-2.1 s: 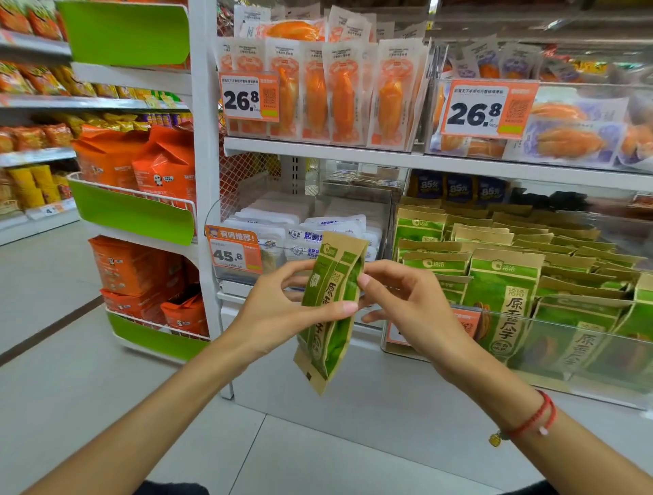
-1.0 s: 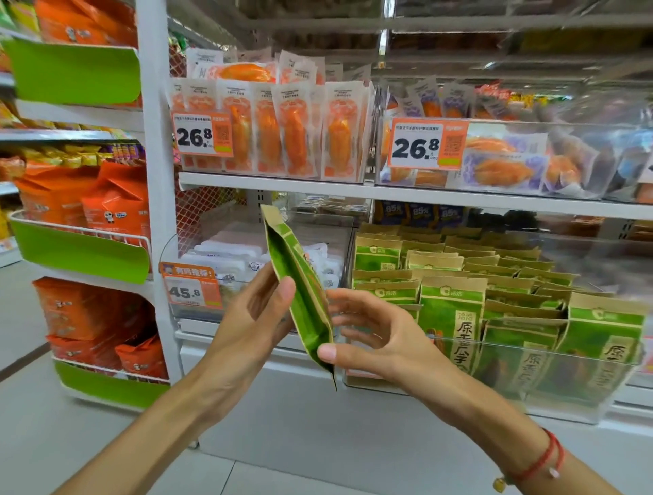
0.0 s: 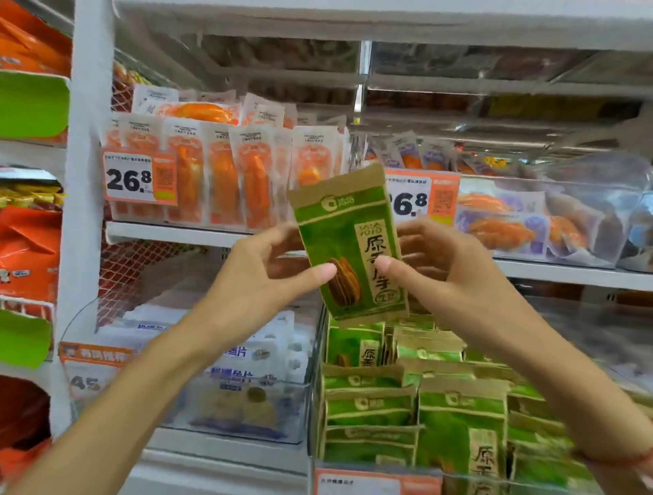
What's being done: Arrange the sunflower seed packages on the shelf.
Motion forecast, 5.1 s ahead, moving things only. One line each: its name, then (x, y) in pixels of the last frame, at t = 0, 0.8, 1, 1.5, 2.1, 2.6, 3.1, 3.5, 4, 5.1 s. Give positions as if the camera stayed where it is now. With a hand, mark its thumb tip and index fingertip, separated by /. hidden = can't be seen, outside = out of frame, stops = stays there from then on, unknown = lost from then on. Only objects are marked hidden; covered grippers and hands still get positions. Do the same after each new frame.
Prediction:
green sunflower seed packet: (350, 248) (363, 334) (359, 349) (352, 353) (359, 349) (361, 353) (361, 353) (361, 353) (361, 353) hidden
green sunflower seed packet: hidden hidden hidden hidden hidden (360, 327) (360, 327) (362, 331) (355, 313) (304, 376)
left hand: (336, 269)/(340, 224) (349, 334)/(357, 314) (347, 324)/(351, 315) (341, 324)/(341, 324) (341, 313)/(348, 313) (352, 316)/(353, 309) (351, 326)/(352, 338) (350, 327)/(350, 337) (338, 322)/(335, 301) (265, 328)/(277, 307)
right hand: (374, 258)/(368, 239) (359, 309)/(356, 303) (359, 329)/(350, 325) (358, 374)/(355, 367) (365, 326)/(356, 324) (380, 298)/(365, 292) (360, 305)/(357, 302) (358, 330)/(358, 317) (362, 301)/(361, 304) (340, 359)/(343, 318)

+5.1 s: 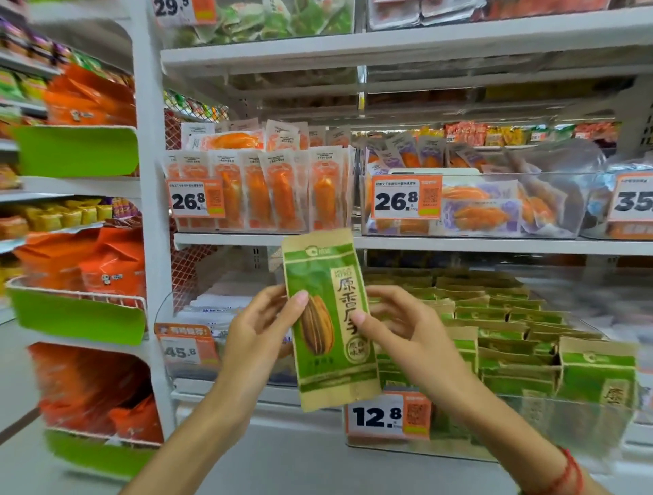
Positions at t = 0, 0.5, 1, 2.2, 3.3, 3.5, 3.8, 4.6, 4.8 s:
green sunflower seed packet: (330, 320) (325, 407) (335, 414) (311, 391) (296, 384) (302, 378) (307, 370) (307, 364) (307, 373)
left hand: (304, 297)/(309, 285) (319, 376)/(317, 369) (322, 383)/(332, 364) (320, 370)/(293, 331) (287, 360)/(278, 332) (294, 359)/(280, 335) (283, 349)/(299, 350) (295, 354)/(304, 337) (313, 366)/(304, 342)
right hand: (350, 313)/(352, 289) (352, 348)/(352, 348) (362, 342)/(353, 350) (310, 431)/(317, 372) (309, 399)/(308, 371) (309, 404)/(310, 360) (334, 368)/(334, 343) (323, 387)/(320, 355) (318, 394)/(314, 362)

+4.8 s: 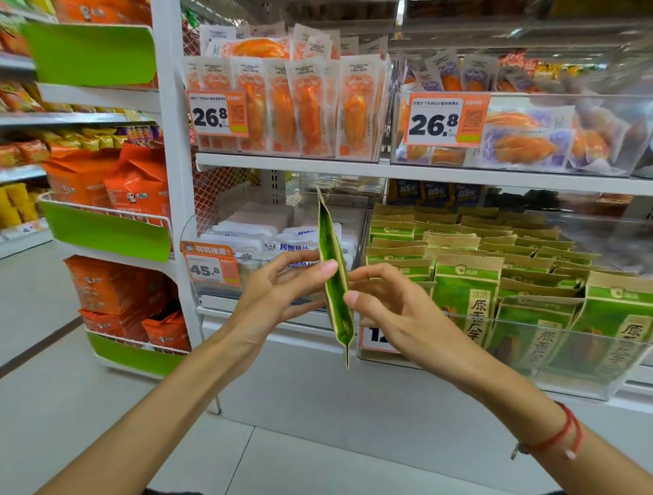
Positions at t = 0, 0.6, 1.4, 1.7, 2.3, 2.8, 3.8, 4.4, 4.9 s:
green sunflower seed packet: (336, 278) (351, 304) (329, 264) (335, 264) (322, 252) (373, 192) (391, 230) (390, 238) (392, 244)
left hand: (341, 274)/(330, 257) (361, 302)/(345, 272) (308, 261)/(307, 241) (324, 263)/(304, 235) (334, 259)/(325, 236) (371, 211)/(376, 193) (372, 225)/(372, 205) (371, 232)/(367, 221) (372, 231)/(371, 219)
right hand: (346, 296)/(340, 275) (376, 260)/(362, 259) (373, 285)/(359, 271) (357, 281)/(359, 263) (349, 291)/(347, 263) (411, 197)/(427, 150) (399, 212)/(395, 212) (392, 231)/(385, 230) (389, 245)/(379, 251)

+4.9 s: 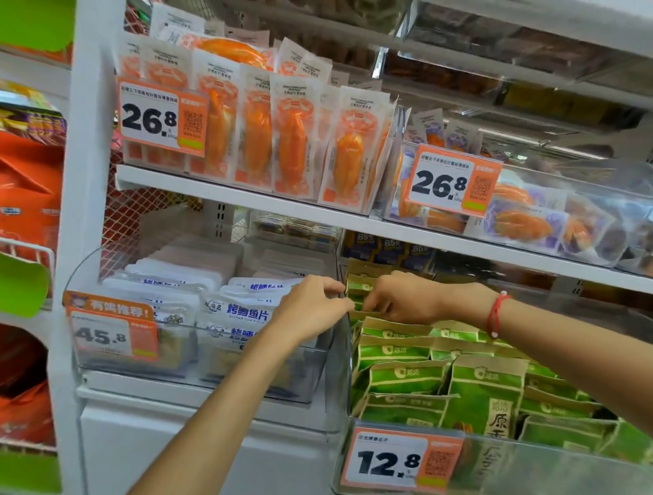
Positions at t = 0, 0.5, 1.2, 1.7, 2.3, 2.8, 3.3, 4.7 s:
green sunflower seed packet: (363, 289) (367, 289) (390, 276) (398, 257) (415, 380) (319, 448) (322, 479) (276, 464)
left hand: (354, 298)/(350, 280) (355, 298)/(351, 280) (383, 289)/(368, 255) (379, 269)/(371, 239) (411, 422)/(438, 392) (312, 389)/(319, 368) (315, 422)/(322, 399) (276, 393)/(280, 392)
right hand: (371, 315)/(357, 320) (374, 307)/(365, 284) (398, 269)/(393, 252) (408, 280)/(418, 228) (441, 405)/(461, 317) (374, 435)/(352, 409) (365, 382)/(350, 402) (286, 452)/(278, 404)

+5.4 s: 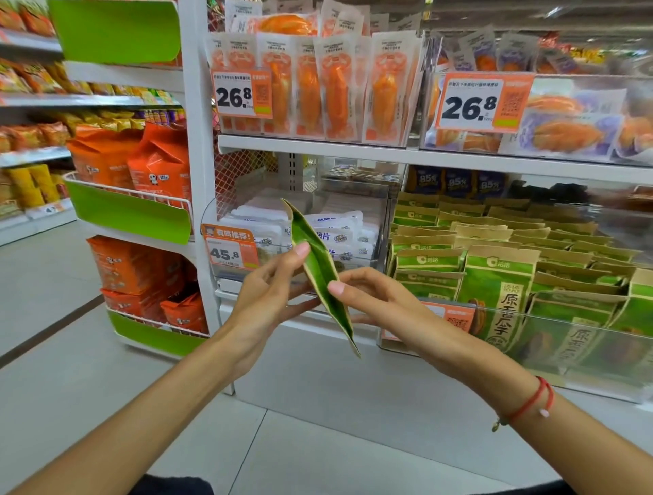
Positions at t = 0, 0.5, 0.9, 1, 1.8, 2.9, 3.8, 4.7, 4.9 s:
green sunflower seed packet: (321, 276) (344, 244) (371, 274) (370, 269) (362, 251) (378, 169) (424, 204) (421, 234) (421, 237)
left hand: (307, 247)/(327, 252) (317, 245)/(322, 232) (336, 269)/(351, 251) (334, 264)/(348, 247) (333, 232)/(351, 229) (357, 201)/(355, 156) (409, 212)/(411, 196) (434, 234)/(434, 229) (417, 240)/(420, 239)
right hand: (328, 289)/(323, 282) (330, 287)/(366, 220) (378, 238)/(381, 225) (377, 240)/(383, 218) (371, 249)/(337, 259) (434, 212)/(427, 170) (505, 226)/(480, 215) stops

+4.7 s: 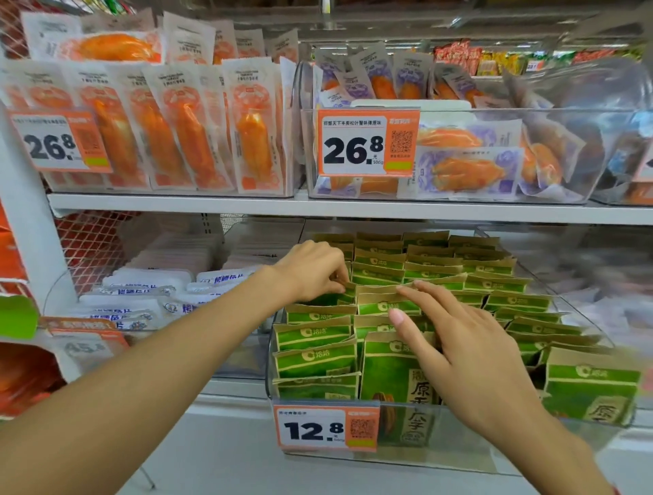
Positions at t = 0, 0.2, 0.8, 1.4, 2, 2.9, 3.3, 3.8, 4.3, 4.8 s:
green sunflower seed packet: hidden hidden (339, 272) (329, 280) (322, 278) (223, 402) (276, 426) (314, 437) (269, 383) (247, 368)
left hand: (347, 287)/(348, 278) (329, 296)/(335, 290) (322, 287)/(328, 292) (338, 277)/(337, 273) (309, 259)/(319, 251) (159, 325)/(161, 271) (219, 387)/(240, 358) (258, 401)/(274, 368) (230, 373)/(252, 351) (202, 392)/(226, 348)
right hand: (399, 314)/(388, 281) (399, 315)/(387, 282) (403, 319)/(389, 286) (401, 318)/(389, 287) (403, 316)/(391, 286) (237, 399)/(234, 364) (285, 410)/(282, 393) (334, 360)/(326, 366) (291, 398)/(307, 347) (216, 479)/(267, 361)

